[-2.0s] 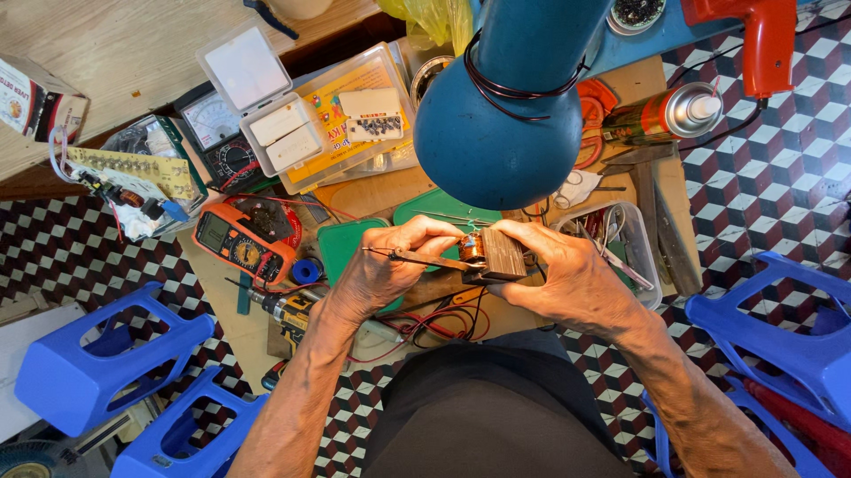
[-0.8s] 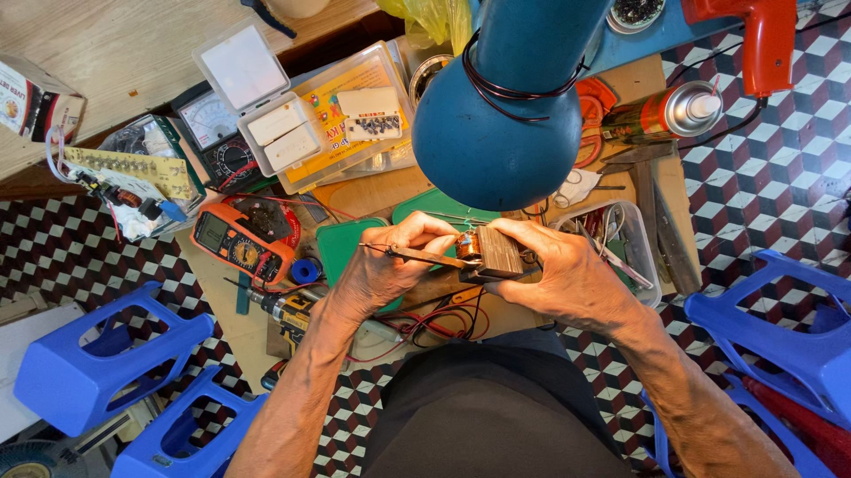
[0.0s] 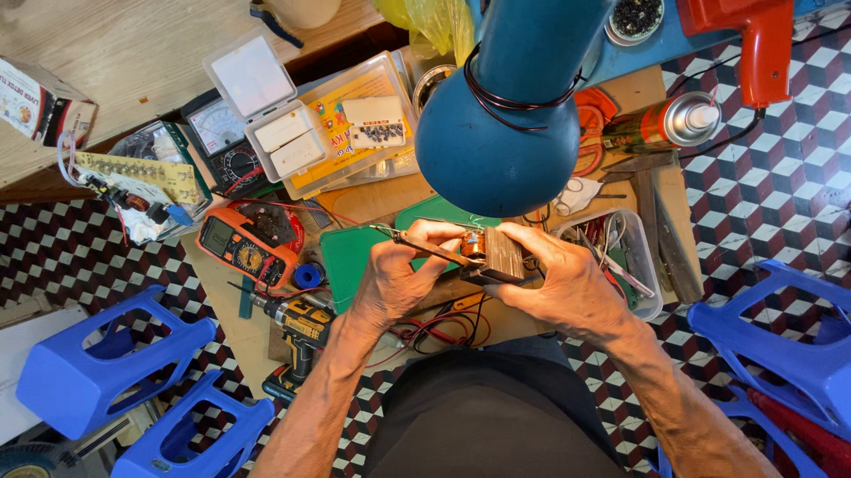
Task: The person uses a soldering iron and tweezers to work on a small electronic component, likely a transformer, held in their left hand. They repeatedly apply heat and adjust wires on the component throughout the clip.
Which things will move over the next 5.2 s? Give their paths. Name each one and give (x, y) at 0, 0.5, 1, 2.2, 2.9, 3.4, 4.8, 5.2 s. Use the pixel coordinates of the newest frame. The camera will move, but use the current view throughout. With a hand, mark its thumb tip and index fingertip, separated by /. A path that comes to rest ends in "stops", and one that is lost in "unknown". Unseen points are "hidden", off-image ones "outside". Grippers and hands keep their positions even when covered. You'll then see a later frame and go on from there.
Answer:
small transformer with copper coil and long prongs: (491, 255) (482, 255) (408, 287) (462, 264) (471, 250) (468, 252) (472, 246) (471, 245)
long metal tweezers: (453, 223) (453, 223) (453, 223) (634, 281) (584, 231) (587, 232) (585, 223) (588, 220)
left hand: (449, 256)/(459, 229) (446, 263)/(453, 220) (371, 279)/(409, 259) (411, 226)/(480, 220) (417, 212)/(483, 201) (421, 216)/(471, 210) (427, 209)/(475, 204) (430, 207)/(481, 204)
right hand: (497, 290)/(501, 223) (465, 289)/(496, 233) (426, 319)/(439, 282) (612, 286)/(589, 265) (547, 244)/(552, 214) (518, 233)/(529, 213) (520, 226)/(531, 215) (523, 226)/(533, 224)

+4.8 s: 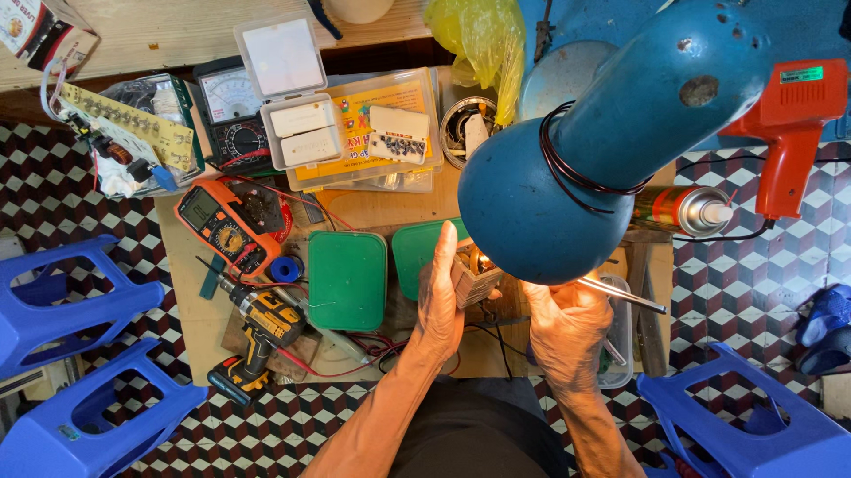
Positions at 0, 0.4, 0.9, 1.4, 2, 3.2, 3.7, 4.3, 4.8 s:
long metal tweezers: (594, 284) (596, 281) (593, 285) (599, 283) (601, 282) (608, 275) (610, 271) (610, 265) (611, 261)
right hand: (527, 269)/(538, 261) (528, 269)/(536, 268) (528, 272)/(534, 270) (528, 272)/(538, 261) (531, 268)/(541, 269) (537, 274)/(544, 258) stops

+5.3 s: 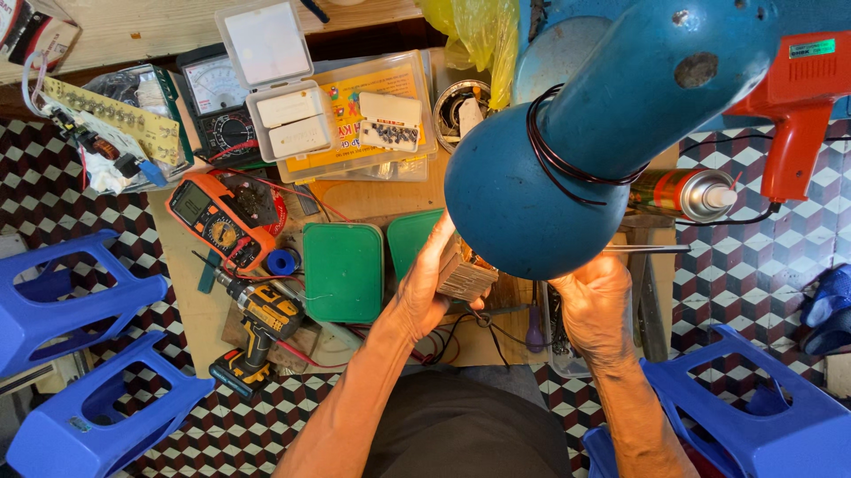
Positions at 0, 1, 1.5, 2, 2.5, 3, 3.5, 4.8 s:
small transformer with copper coil and long prongs: (467, 271) (468, 275) (467, 275) (468, 276) (469, 280) (464, 275) (467, 282) (473, 307)
long metal tweezers: (612, 250) (610, 263) (613, 275) (616, 270) (616, 262) (614, 243) hidden (536, 280)
left hand: (443, 209)/(488, 234) (445, 211)/(491, 228) (443, 211)/(492, 235) (443, 218)/(488, 227) (451, 224)/(487, 227) (443, 231)/(482, 227) (448, 236)/(484, 252) (472, 255)/(492, 282)
right hand: (545, 264)/(539, 258) (540, 269)/(547, 247) (543, 273)/(548, 252) (543, 271)/(550, 241) (555, 275)/(561, 242) (586, 264)/(571, 260) (529, 269)/(520, 284) (509, 290)/(502, 292)

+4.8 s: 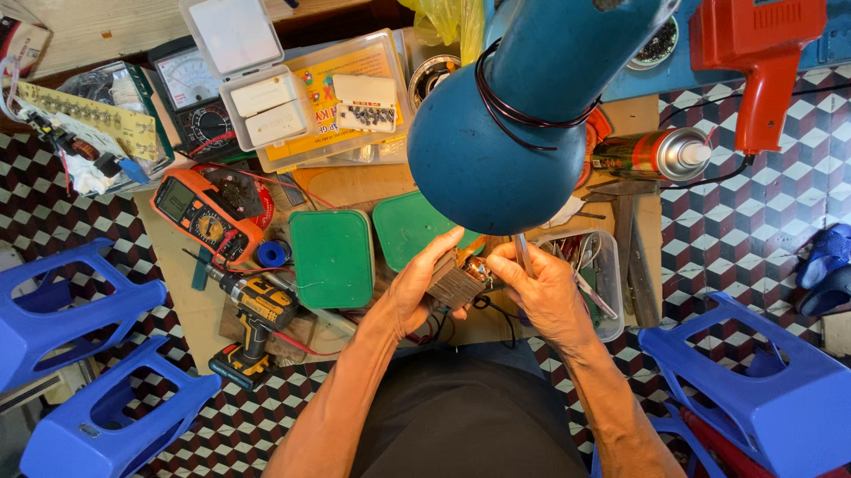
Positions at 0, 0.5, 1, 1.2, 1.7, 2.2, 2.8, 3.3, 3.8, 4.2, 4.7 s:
long metal tweezers: (523, 250) (535, 249) (528, 253) (522, 253) (526, 253) (517, 252) (518, 251) (544, 247) (545, 252) (541, 253) (528, 257)
left hand: (455, 227)/(479, 255) (449, 223)/(479, 253) (452, 224)/(477, 259) (454, 225)/(480, 258) (454, 225)/(482, 254) (461, 226)/(484, 270) (460, 230)/(482, 273) (453, 228)/(484, 262) (454, 236)/(498, 250) (448, 232)/(485, 247) (436, 231)/(479, 253)
right hand: (496, 261)/(490, 265) (507, 259)/(494, 249) (497, 266)/(494, 258) (497, 261)/(497, 257) (499, 267)/(496, 258) (499, 261)/(504, 257) (501, 262)/(508, 260) (514, 262)/(505, 255) (509, 268)/(501, 264) (506, 274)/(500, 266) (494, 263)/(486, 261)

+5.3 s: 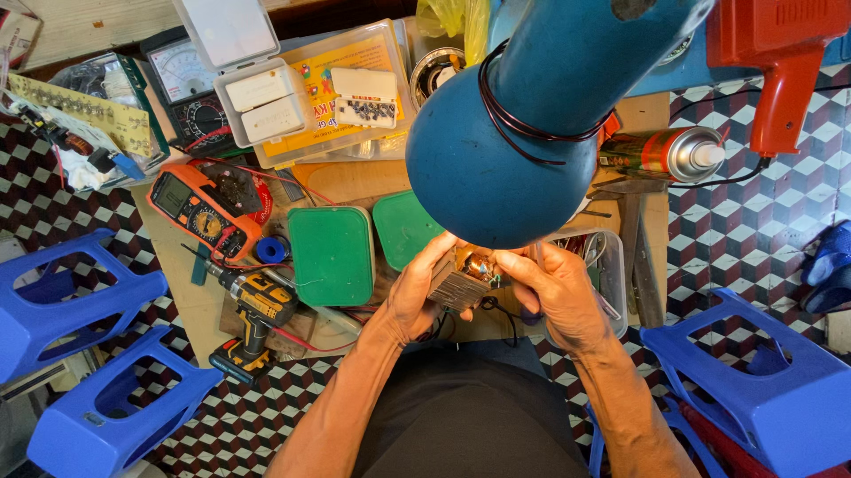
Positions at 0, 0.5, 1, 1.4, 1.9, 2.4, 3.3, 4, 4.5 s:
small transformer with copper coil and long prongs: (464, 278) (464, 277) (460, 270) (451, 271) (442, 271) (472, 286) (496, 275) stops
long metal tweezers: (537, 251) (570, 256) (606, 263) (598, 311) (609, 358) (596, 342) (557, 263) (551, 265) (550, 266)
left hand: (449, 229)/(480, 247) (450, 228)/(483, 248) (438, 224)/(479, 240) (422, 224)/(480, 243) (418, 264)/(448, 252) (484, 329)/(471, 262) (510, 307)/(509, 251) (508, 305)/(508, 255) (503, 303)/(506, 255)
right hand: (505, 256)/(494, 262) (506, 255)/(493, 261) (600, 252)/(563, 262) (572, 301)/(576, 278) (585, 394)/(587, 327) (599, 371)/(601, 333) (583, 275)/(560, 292) (580, 274)/(560, 286) (575, 277)/(556, 283)

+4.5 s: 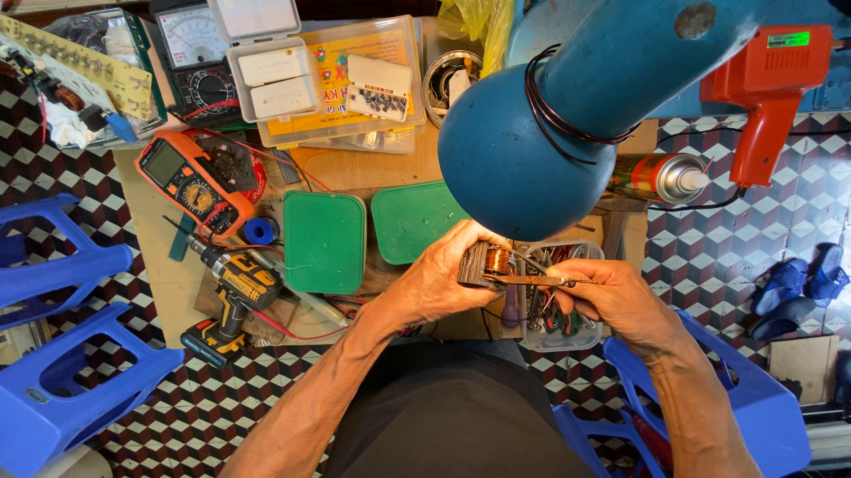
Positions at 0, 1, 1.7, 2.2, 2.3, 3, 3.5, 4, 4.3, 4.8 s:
left hand: (495, 294)/(502, 248) (493, 302)/(503, 253) (494, 303)/(505, 256) (493, 300)/(504, 256) (492, 300)/(504, 255) (495, 303)/(503, 255) (500, 312)/(503, 254) (498, 305)/(505, 252) (492, 301)/(504, 251) (491, 292)/(502, 226)
right hand: (560, 277)/(541, 282) (563, 266)/(559, 292) (547, 264)/(545, 289) (548, 264)/(538, 282) (549, 266)/(537, 281) (549, 271)/(538, 277) (550, 274)/(541, 272) (543, 268)/(538, 257) (542, 272)/(538, 258) (566, 280)/(560, 267)

